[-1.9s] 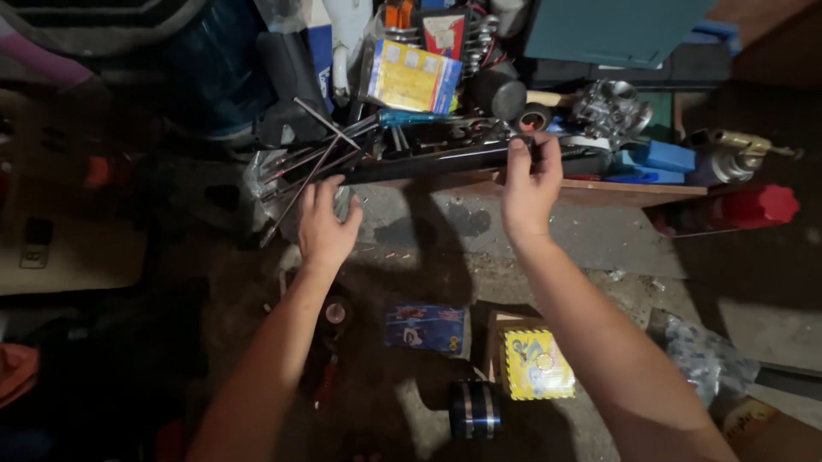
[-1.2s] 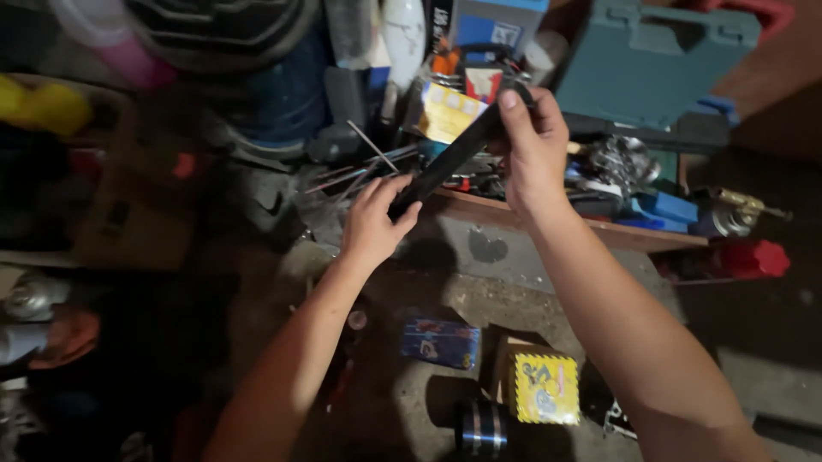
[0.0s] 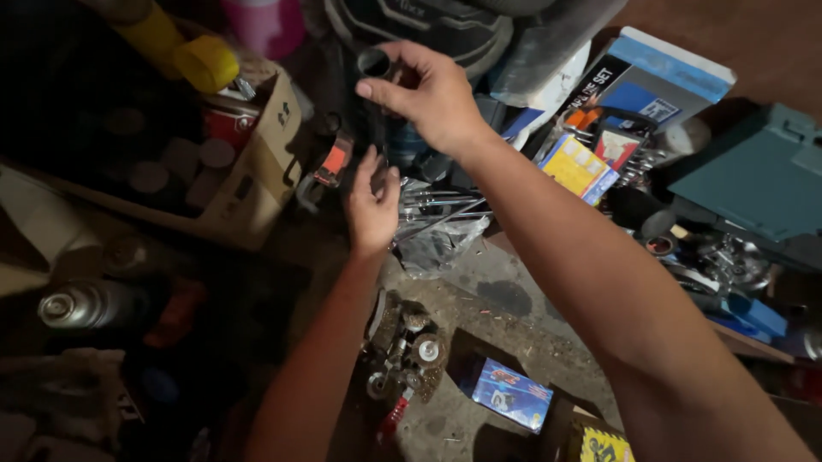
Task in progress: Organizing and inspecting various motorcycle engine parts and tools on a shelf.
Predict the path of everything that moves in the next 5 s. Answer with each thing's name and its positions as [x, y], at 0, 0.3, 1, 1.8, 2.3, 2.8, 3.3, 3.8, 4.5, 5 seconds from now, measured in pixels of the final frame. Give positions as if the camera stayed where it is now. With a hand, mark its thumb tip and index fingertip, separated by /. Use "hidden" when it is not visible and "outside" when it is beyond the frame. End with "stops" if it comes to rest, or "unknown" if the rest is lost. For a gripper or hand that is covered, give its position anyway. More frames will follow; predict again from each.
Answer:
long black plastic tube: [378, 115] [375, 117] [369, 135] [191, 108] [236, 133] [226, 148] [240, 164] [240, 164] hidden hidden
bunch of metal T-handle wrenches: [439, 209] [439, 209] [439, 209] [439, 209] [439, 209] [439, 209] [439, 209] [439, 209] [470, 203] [473, 204]
left hand: [395, 172]/[375, 148] [397, 169]/[370, 135] [381, 116]/[344, 73] [229, 106]/[163, 55] [252, 119]/[210, 85] [223, 123]/[137, 80] [252, 118]/[226, 107] [436, 170]/[427, 163] [499, 233]/[500, 193] [506, 222]/[505, 201]
right hand: [361, 88]/[371, 56] [362, 94]/[376, 53] [391, 93]/[377, 70] [297, 102]/[263, 82] [306, 114]/[284, 119] [344, 113]/[323, 112] [440, 153]/[422, 135] [549, 202]/[534, 186] [593, 218]/[588, 210] [591, 224]/[590, 213]

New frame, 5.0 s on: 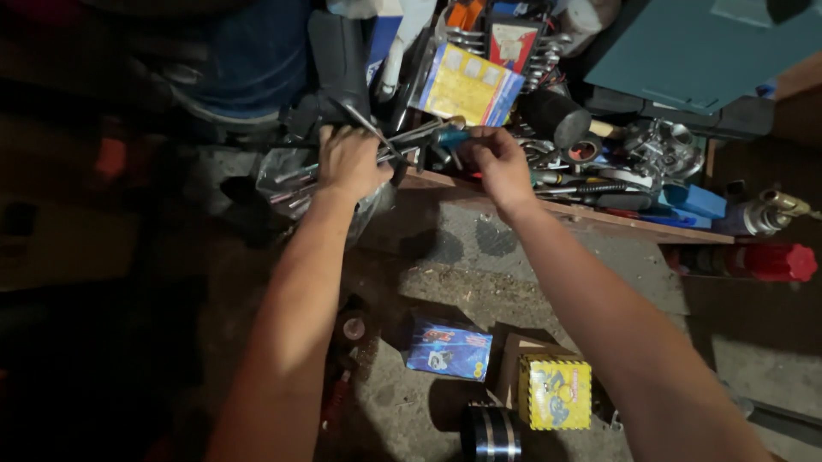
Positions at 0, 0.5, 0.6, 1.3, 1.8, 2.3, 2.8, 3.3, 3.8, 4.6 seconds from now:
bunch of metal T-handle wrenches: [375, 151] [390, 152] [404, 149] [408, 181] [423, 194] [428, 206] [410, 200] [326, 232] [202, 330] [194, 386]
teal-handled hand tool: [456, 136] [479, 118] [478, 112] hidden hidden hidden [419, 130] stops
flat yellow and blue packet: [469, 87] [480, 75] [480, 78] [427, 94] stops
left hand: [386, 168]/[380, 144] [399, 170]/[389, 154] [400, 180]/[391, 154] [443, 209]/[441, 195] [460, 207]/[457, 175] [465, 201]/[466, 185] [463, 185]/[442, 202] [358, 216]/[357, 239] [227, 389]/[243, 372] [180, 435]/[159, 414]
right hand: [476, 147]/[473, 135] [485, 132]/[495, 115] [495, 123]/[506, 109] [533, 163]/[463, 138] [537, 160]/[462, 156] [534, 182]/[502, 144] [467, 261]/[436, 229] [355, 297]/[368, 294] [266, 341]/[260, 326] [224, 361]/[221, 360]

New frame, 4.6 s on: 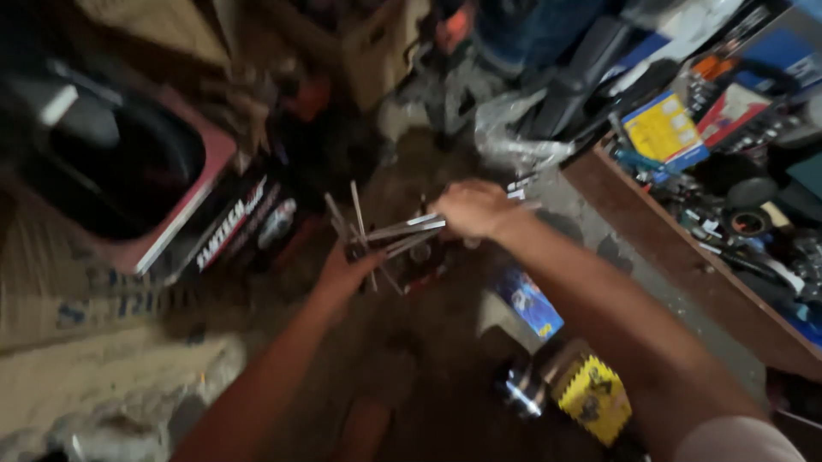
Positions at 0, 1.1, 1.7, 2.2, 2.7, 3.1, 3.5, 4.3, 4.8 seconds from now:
bunch of metal T-handle wrenches: [408, 231] [355, 220] [546, 175] stops
clear plastic bag: [514, 135] [514, 135] [514, 135] [514, 135] [534, 154] [532, 160] [537, 147] [514, 175] [516, 172]
black vacuum nozzle attachments: [578, 80] [578, 80] [578, 80] [578, 80] [578, 80] [578, 80] [575, 100] [560, 135] [561, 144]
left hand: [382, 255]/[366, 233] [352, 247]/[336, 236] [397, 215]/[385, 218] [508, 176]/[500, 173] [542, 108]/[535, 95] [536, 122]/[526, 110] [549, 77]/[555, 74] [550, 108]/[545, 112] [539, 110]/[550, 114]
right hand: [451, 228]/[446, 226] [407, 215]/[386, 202] [459, 184]/[448, 168] [600, 199]/[599, 184] [620, 155]/[617, 143] [630, 135]/[622, 129] [607, 107]/[602, 116] [579, 130]/[589, 133] [564, 155]/[574, 153]

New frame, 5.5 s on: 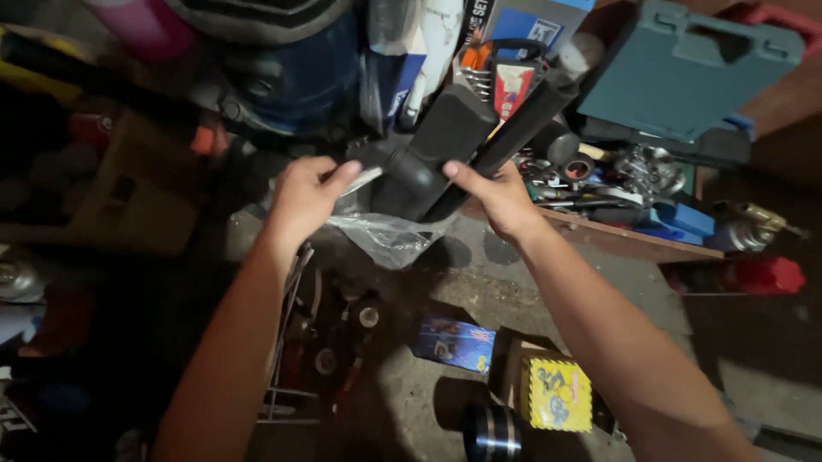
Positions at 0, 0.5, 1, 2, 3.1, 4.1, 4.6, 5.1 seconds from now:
clear plastic bag: [381, 231] [411, 225] [415, 230] [467, 228] [454, 229] outside outside outside
black vacuum nozzle attachments: [452, 154] [483, 167] [454, 206] [470, 176] [405, 164] [103, 459] outside hidden
left hand: [355, 168]/[338, 179] [370, 181]/[374, 182] [373, 160]/[357, 165] [455, 175]/[443, 179] [437, 206]/[432, 189] outside outside outside
right hand: [452, 170]/[447, 150] [479, 181]/[473, 154] [465, 225]/[473, 198] [497, 171]/[481, 161] [467, 208]/[462, 149] outside/[84, 404] outside [164, 428]/[139, 395]

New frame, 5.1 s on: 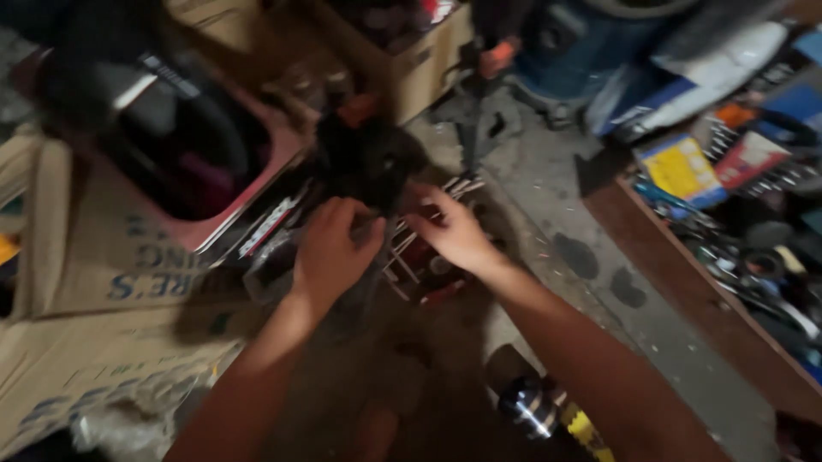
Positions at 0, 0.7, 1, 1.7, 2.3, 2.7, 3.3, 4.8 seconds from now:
blue carburetor box: [560, 324] [560, 324] [560, 324] [560, 324] [560, 324] [560, 324] [587, 319] [600, 334]
yellow motorcycle parts box: [588, 436] [588, 436] [588, 436] [588, 436] [588, 436] [588, 436] [621, 410] [626, 388]
left hand: [380, 223]/[364, 214] [606, 246]/[593, 229] [688, 290]/[672, 260] [750, 277]/[742, 256] [785, 237]/[785, 223] [726, 309]/[729, 288] [571, 330]/[613, 316] [614, 344]/[594, 324]
right hand: [411, 220]/[413, 189] [719, 303]/[731, 274] [821, 382]/outside outside outside [819, 372]/outside [627, 404]/[649, 374] [683, 379]/[643, 380]

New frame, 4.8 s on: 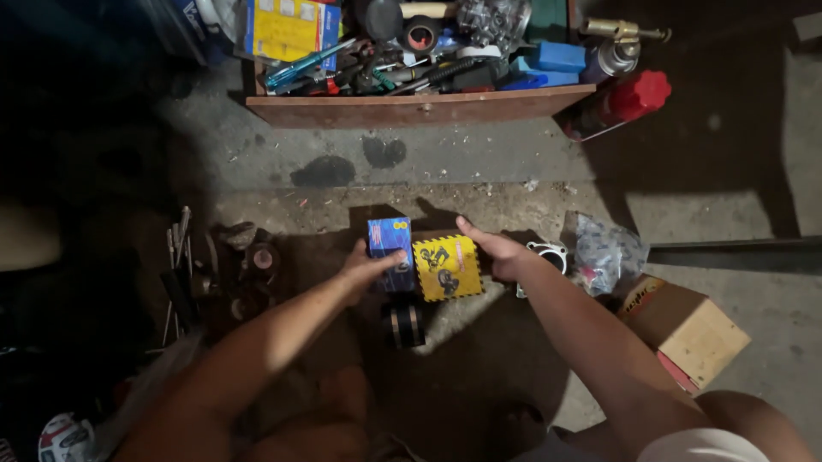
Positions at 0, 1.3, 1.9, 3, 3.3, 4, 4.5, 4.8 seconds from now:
blue carburetor box: [390, 253] [564, 208] [751, 298] outside outside outside outside outside
yellow motorcycle parts box: [447, 267] [650, 252] outside outside outside [774, 375] stops
left hand: [401, 255]/[383, 245] [579, 221]/[565, 209] [800, 321]/[776, 310] outside outside outside outside [668, 235]/[650, 204]
right hand: [461, 222]/[451, 243] [702, 234]/[667, 228] outside outside outside outside outside [788, 240]/[769, 212]

